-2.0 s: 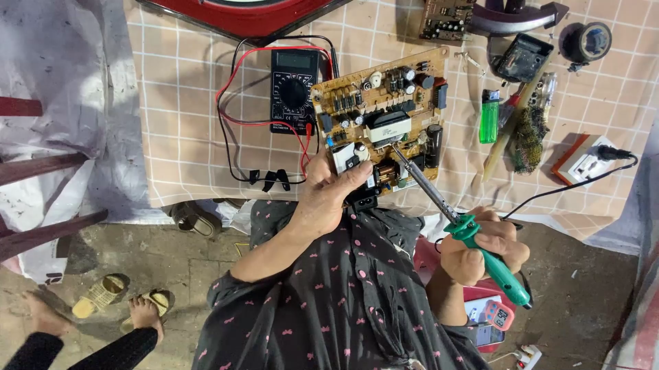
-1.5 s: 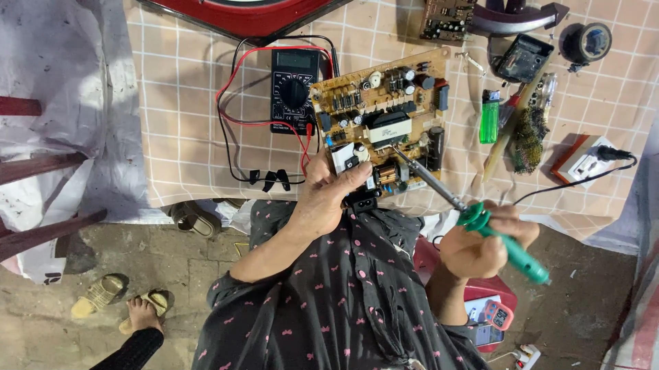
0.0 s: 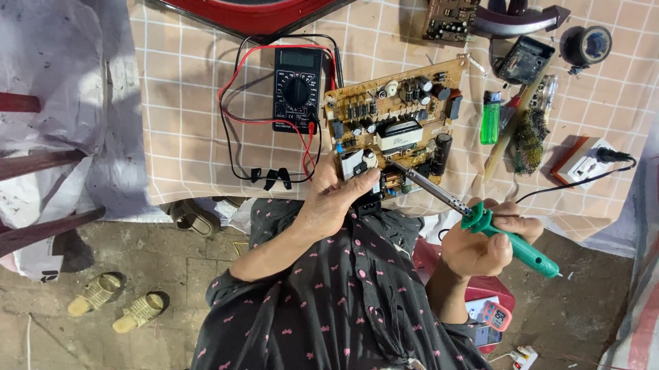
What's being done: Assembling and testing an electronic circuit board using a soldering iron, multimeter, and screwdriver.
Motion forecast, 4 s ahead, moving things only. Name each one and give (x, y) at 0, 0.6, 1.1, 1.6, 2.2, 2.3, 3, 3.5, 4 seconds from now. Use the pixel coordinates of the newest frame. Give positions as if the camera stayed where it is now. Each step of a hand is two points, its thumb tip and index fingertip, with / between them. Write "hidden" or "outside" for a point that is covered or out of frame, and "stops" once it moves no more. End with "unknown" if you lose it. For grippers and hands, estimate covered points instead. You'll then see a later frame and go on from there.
circuit board: (395, 131) (396, 135) (395, 136) (395, 135) (385, 124) (383, 123) (381, 119) (384, 121) (385, 124)
left hand: (378, 172)/(378, 144) (379, 178)/(378, 162) (377, 179)/(376, 157) (376, 180)/(374, 161) (370, 170)/(362, 155) (369, 168)/(363, 163) (364, 166)/(360, 152) stops
right hand: (507, 236)/(506, 229) (515, 240)/(519, 235) (515, 237)/(515, 232) (514, 234)/(515, 227) (506, 226)/(503, 222) (499, 234)/(500, 227) (508, 242)/(504, 226) (502, 237)/(501, 223) (506, 241)/(505, 228)

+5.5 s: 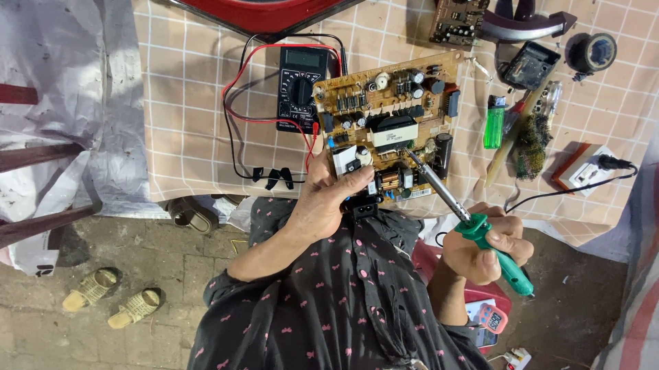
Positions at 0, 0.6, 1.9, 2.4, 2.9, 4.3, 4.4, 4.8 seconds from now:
green-handled soldering iron: (472, 226) (468, 231) (479, 236) (478, 230) (472, 226) (465, 225) (464, 224) (456, 224)
left hand: (369, 177)/(364, 149) (365, 186)/(358, 153) (364, 189)/(358, 154) (366, 190)/(361, 159) (364, 189)/(356, 154) (364, 190)/(350, 171) (367, 190)/(347, 175) (364, 182)/(347, 167)
right hand: (492, 256)/(493, 244) (484, 262)/(484, 247) (500, 267)/(500, 256) (502, 259)/(502, 249) (494, 256)/(494, 246) (483, 253)/(483, 242) (484, 253)/(484, 242) (472, 252)/(472, 245)

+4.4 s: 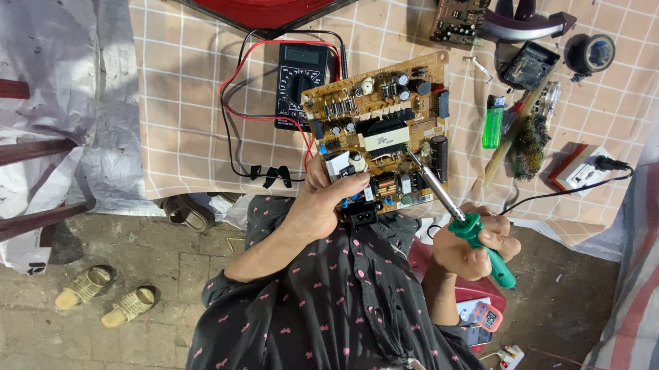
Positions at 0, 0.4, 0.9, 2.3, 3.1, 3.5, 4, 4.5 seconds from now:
green-handled soldering iron: (464, 225) (456, 225) (469, 228) (471, 231) (463, 229) (472, 230) (482, 223) (474, 214)
left hand: (368, 189)/(348, 174) (365, 182)/(347, 167) (366, 187)/(354, 154) (366, 190)/(357, 151) (364, 188)/(355, 151) (364, 189)/(355, 154) (365, 186)/(360, 158) (373, 183)/(366, 149)
right hand: (484, 254)/(484, 243) (472, 253)/(471, 245) (492, 255)/(490, 243) (495, 258)/(492, 247) (487, 256)/(485, 244) (499, 254)/(495, 242) (509, 249)/(507, 240) (502, 235)/(497, 226)

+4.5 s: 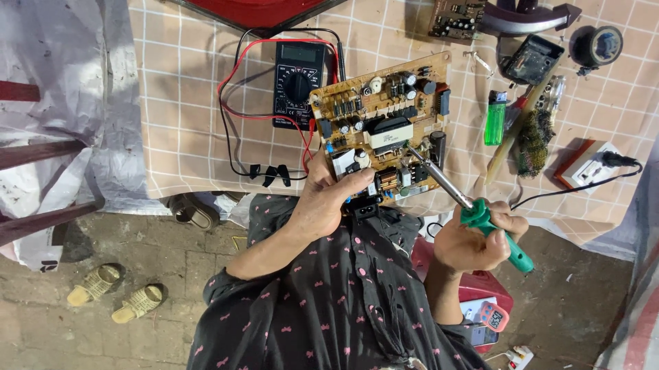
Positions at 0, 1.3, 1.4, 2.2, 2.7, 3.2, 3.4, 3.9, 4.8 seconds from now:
circuit board: (383, 129) (319, 105) (325, 107) (346, 116) (361, 129) (371, 129) (376, 127) (402, 116) (409, 133)
green-handled soldering iron: (474, 213) (456, 124) stops
long hot glue stick: (518, 121) (518, 121) (525, 118) (584, 136) (498, 211) (474, 224) (498, 225) (524, 223) (490, 207)
left hand: (369, 181)/(361, 147) (304, 153)/(284, 135) (315, 154)/(294, 133) (333, 165)/(327, 161) (347, 188)/(354, 176) (366, 189)/(346, 153) (374, 175)/(352, 135) (398, 158)/(371, 112) (403, 148)/(427, 142)
right hand: (501, 234)/(495, 225) (470, 169)/(446, 153) (502, 162)/(500, 153) (582, 164)/(595, 168) (531, 211)/(529, 216) (466, 220)/(477, 210) (492, 209)/(485, 202) (537, 205)/(533, 196) (500, 181)/(501, 172)

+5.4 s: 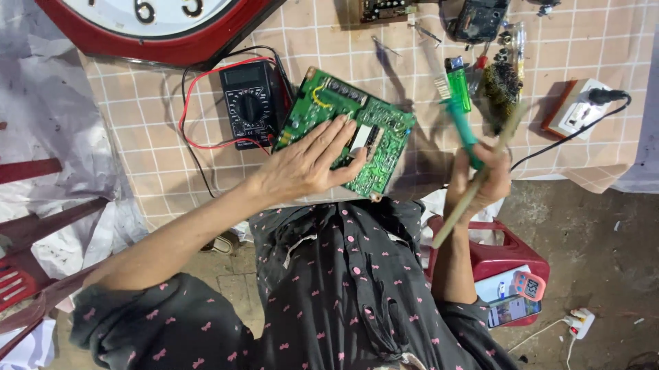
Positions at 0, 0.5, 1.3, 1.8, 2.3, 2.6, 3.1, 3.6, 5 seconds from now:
circuit board: (348, 134) (367, 103) stops
green-handled soldering iron: (452, 105) (518, 87) (510, 85) (510, 85) (510, 85) (510, 85) (510, 85) (510, 85) (487, 99)
long hot glue stick: (480, 176) (532, 158) (530, 167) (422, 140) (412, 165) (400, 191) (328, 171) (224, 76) (240, 106)
left hand: (349, 166)/(361, 152) (366, 119)/(388, 123) (295, 124)/(347, 110) (329, 139)/(307, 111) (319, 129)/(299, 97) (368, 159)/(375, 143) (335, 138)/(343, 134) (310, 125)/(305, 114) (311, 106)/(312, 107)
right hand: (469, 145)/(478, 147) (522, 138)/(526, 141) (531, 148)/(534, 145) (419, 118)/(413, 112) (408, 145)/(401, 137) (395, 177)/(386, 166) (419, 161)/(429, 141) (526, 131)/(502, 143) (532, 152)/(496, 137)

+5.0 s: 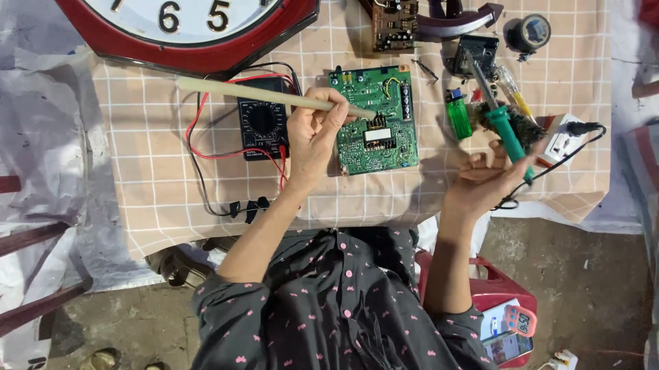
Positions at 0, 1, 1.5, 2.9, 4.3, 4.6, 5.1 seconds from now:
green-handled soldering iron: (496, 115) (465, 126) (468, 121) (466, 121) (462, 132) (460, 129) (453, 132)
long hot glue stick: (276, 98) (320, 52) stops
left hand: (347, 102)/(346, 104) (375, 63)/(373, 65) stops
right hand: (545, 159)/(507, 148) (508, 121)/(515, 125) (510, 119)/(498, 127) (508, 119)/(496, 127) (477, 127)/(468, 122) (473, 123)/(465, 120) (461, 128)/(458, 120)

